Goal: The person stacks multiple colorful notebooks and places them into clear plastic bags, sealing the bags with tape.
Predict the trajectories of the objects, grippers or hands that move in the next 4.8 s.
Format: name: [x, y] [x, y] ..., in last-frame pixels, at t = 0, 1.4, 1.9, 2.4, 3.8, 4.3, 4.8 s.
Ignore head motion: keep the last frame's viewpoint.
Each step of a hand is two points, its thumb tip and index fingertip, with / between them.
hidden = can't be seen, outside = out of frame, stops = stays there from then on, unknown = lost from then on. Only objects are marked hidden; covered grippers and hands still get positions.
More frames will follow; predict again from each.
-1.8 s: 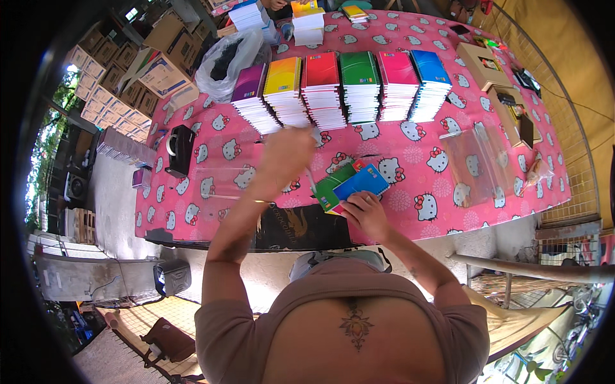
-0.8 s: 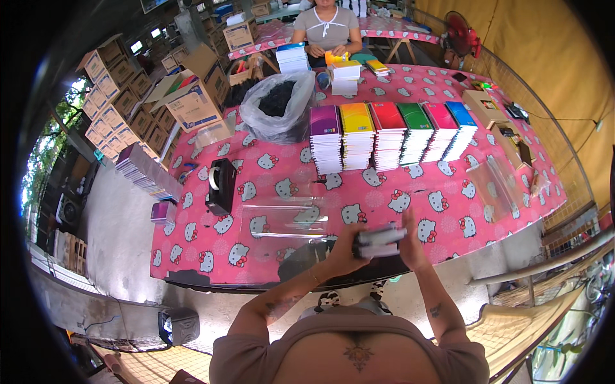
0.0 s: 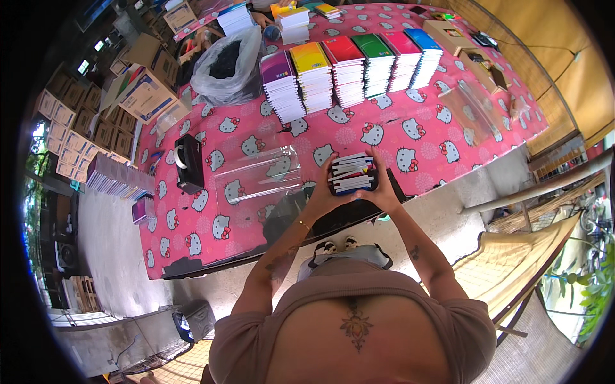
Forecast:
stack of colorful spiral notebooks: [352, 174] [335, 179] [269, 195] [270, 193] [264, 193] stops
left hand: [356, 196]/[337, 155] [332, 184]/[310, 168] [260, 190]/[252, 200] [248, 194]/[246, 200] [243, 179]/[243, 175] [261, 162]/[256, 158] [259, 161]/[258, 157]
right hand: [352, 196]/[371, 150] [347, 195]/[347, 169] [286, 192]/[292, 186] [299, 192]/[305, 189] [263, 226]/[258, 206] [267, 226]/[258, 208] [268, 224]/[256, 206]

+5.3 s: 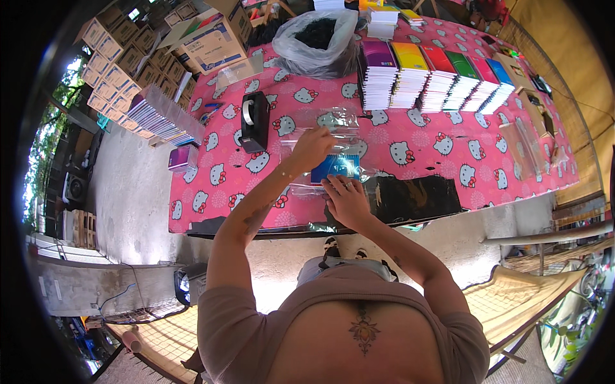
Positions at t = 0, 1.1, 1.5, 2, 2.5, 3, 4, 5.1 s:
stack of colorful spiral notebooks: [336, 170] [332, 172] [336, 170] [335, 169] [332, 172] [332, 171] [333, 174] [320, 160]
clear plastic wrapping bag: [332, 161] [331, 160] [332, 165] [329, 166] [322, 171] [325, 171] [329, 171] [314, 155]
left hand: [329, 148]/[333, 144] [333, 136]/[335, 128] [333, 174]/[333, 172] [333, 181]/[336, 167] [242, 137]/[241, 138] [243, 137]/[244, 135] [329, 181]/[316, 180] [241, 142]/[245, 141]
right hand: [330, 202]/[325, 183] [326, 204]/[321, 178] [327, 202]/[323, 181] [342, 189]/[340, 170] [343, 192]/[341, 178] [344, 191]/[342, 177] [337, 193]/[339, 176] [325, 163]/[322, 150]

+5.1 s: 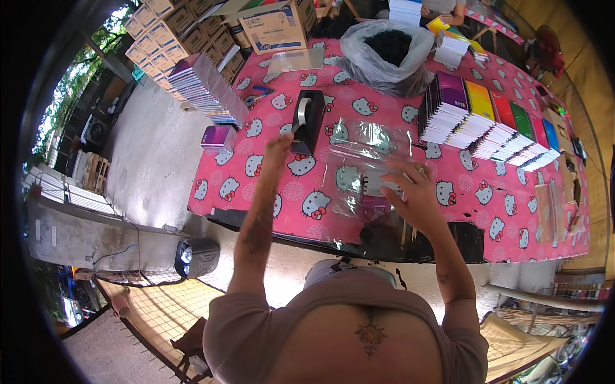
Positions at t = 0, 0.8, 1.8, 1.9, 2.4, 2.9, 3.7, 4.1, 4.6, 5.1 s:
stack of colorful spiral notebooks: [381, 188] [378, 193] [380, 191] [381, 194] [379, 187] [381, 188] [376, 188] [390, 194] [387, 192] [383, 202]
clear plastic wrapping bag: [379, 182] [378, 185] [381, 185] [382, 189] [380, 182] [381, 183] [377, 184] [392, 191] [387, 189] [384, 196]
left hand: [293, 138]/[296, 137] [360, 174]/[366, 169] [370, 184]/[378, 169] [371, 191]/[381, 179] [378, 179]/[378, 154] [296, 135]/[297, 136] [381, 171]/[375, 166] [388, 200]/[389, 166] [372, 188]/[368, 171] [294, 131]/[294, 132]
right hand: [385, 192]/[386, 179] [380, 196]/[386, 170] [387, 191]/[388, 169] [387, 198]/[388, 181] [388, 181]/[398, 165] [388, 180]/[398, 169] [387, 180]/[396, 169] [401, 190]/[398, 185] [388, 201]/[393, 177] [375, 198]/[379, 186]

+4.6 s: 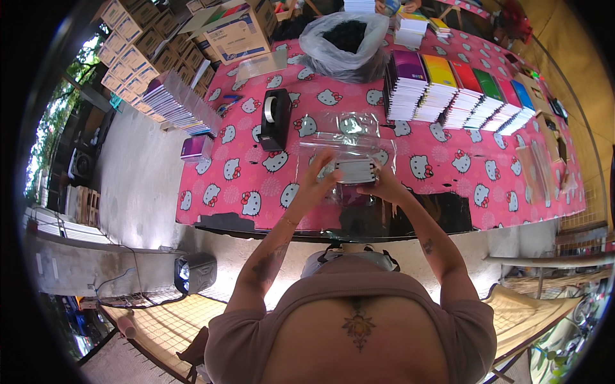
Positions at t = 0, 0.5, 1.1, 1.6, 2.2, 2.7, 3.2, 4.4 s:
stack of colorful spiral notebooks: [355, 174] [339, 184] [329, 178] [331, 181] [349, 181] [354, 181] stops
clear plastic wrapping bag: [355, 171] [339, 178] [329, 173] [331, 175] [348, 175] [354, 174] stops
left hand: [337, 172]/[332, 156] [259, 133]/[260, 134] [261, 142]/[261, 144] [275, 151]/[274, 146] [344, 168]/[346, 162] [351, 153]/[341, 121] [347, 184]/[350, 166] [261, 132]/[263, 135]
right hand: [358, 182]/[360, 158] [341, 180]/[343, 167] [339, 182]/[345, 164] [335, 185]/[340, 167] [373, 198]/[372, 168] [366, 171]/[364, 152] [364, 185]/[359, 165] [360, 171]/[357, 162]

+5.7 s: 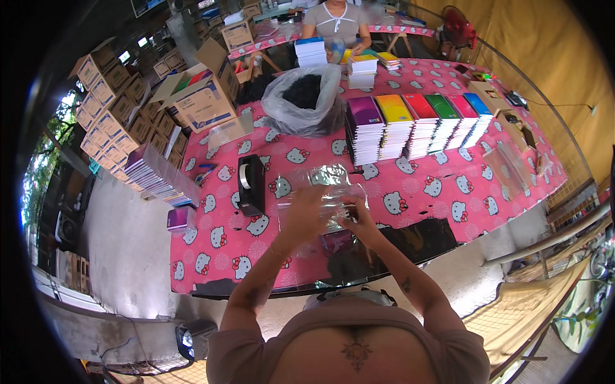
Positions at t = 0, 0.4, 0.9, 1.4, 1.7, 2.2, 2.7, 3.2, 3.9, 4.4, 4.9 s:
stack of colorful spiral notebooks: [337, 228] [332, 225] [185, 220] [177, 209] [175, 211] [180, 207] stops
clear plastic wrapping bag: [337, 225] [331, 223] [185, 220] [177, 209] [175, 211] [180, 207] stops
blue spiral notebook: hidden hidden hidden hidden [479, 104] [479, 104] [483, 106] [471, 196] [459, 198] hidden hidden
blue spiral notebook: hidden hidden hidden hidden hidden hidden hidden [504, 103] [510, 170] stops
green spiral notebook: hidden hidden hidden hidden [445, 107] [445, 107] [445, 107] [445, 107] [445, 107] [473, 142] [462, 213]
yellow spiral notebook: hidden hidden hidden hidden [396, 108] [396, 108] [396, 108] [396, 108] [396, 108] [420, 114] [463, 194]
left hand: [335, 211]/[329, 190] [335, 242]/[321, 216] [187, 222]/[185, 226] [173, 211]/[177, 214] [172, 209]/[173, 209] [301, 169]/[287, 156] [482, 139]/[483, 122] [482, 119]/[485, 114] [456, 163]/[450, 160] [416, 122]/[418, 111] [455, 191]/[457, 177]
right hand: [340, 220]/[344, 199] [342, 234]/[348, 205] [400, 223]/[405, 211] [399, 232]/[405, 222] [395, 234]/[401, 224] [447, 187]/[458, 172] [488, 122]/[485, 112] [477, 190]/[474, 187] [460, 171]/[463, 155] [477, 150]/[475, 141] [466, 152]/[467, 136]

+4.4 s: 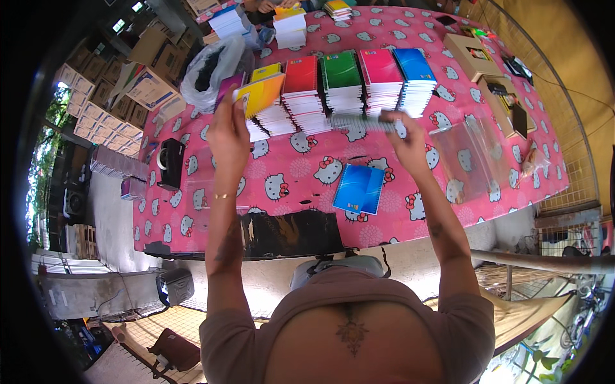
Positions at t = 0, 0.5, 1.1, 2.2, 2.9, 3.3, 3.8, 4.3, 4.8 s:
stack of colorful spiral notebooks: [359, 189] [359, 189] [359, 189] [361, 197] [360, 191] [364, 190] [323, 209] [288, 213] [295, 217]
green spiral notebook: [361, 122] [352, 212] hidden hidden hidden hidden hidden hidden hidden
yellow spiral notebook: [259, 95] [356, 188] hidden hidden hidden hidden hidden hidden hidden
red spiral notebook: [301, 75] [301, 75] [346, 205] hidden hidden hidden hidden hidden hidden
pink spiral notebook: [381, 66] [381, 66] [368, 189] hidden hidden hidden hidden hidden hidden
yellow spiral notebook: hidden [258, 84] [258, 84] [355, 202] [355, 195] hidden hidden hidden hidden
purple spiral notebook: [229, 88] [229, 88] [229, 88] [229, 88] [236, 84] [365, 189] [316, 208] hidden hidden
left hand: [248, 109]/[249, 94] [348, 182]/[351, 164] [362, 172]/[343, 176] [360, 167]/[354, 160] [236, 103]/[237, 87] [362, 209]/[359, 187] [297, 232]/[298, 211] [284, 235]/[274, 200] [289, 240]/[283, 201]
right hand: [386, 130]/[380, 118] [383, 128]/[380, 106] [371, 180]/[370, 172] [388, 179]/[382, 164] [384, 192]/[388, 182] [383, 188]/[385, 185] [325, 203]/[322, 198] [270, 239]/[301, 200] [277, 239]/[296, 206]

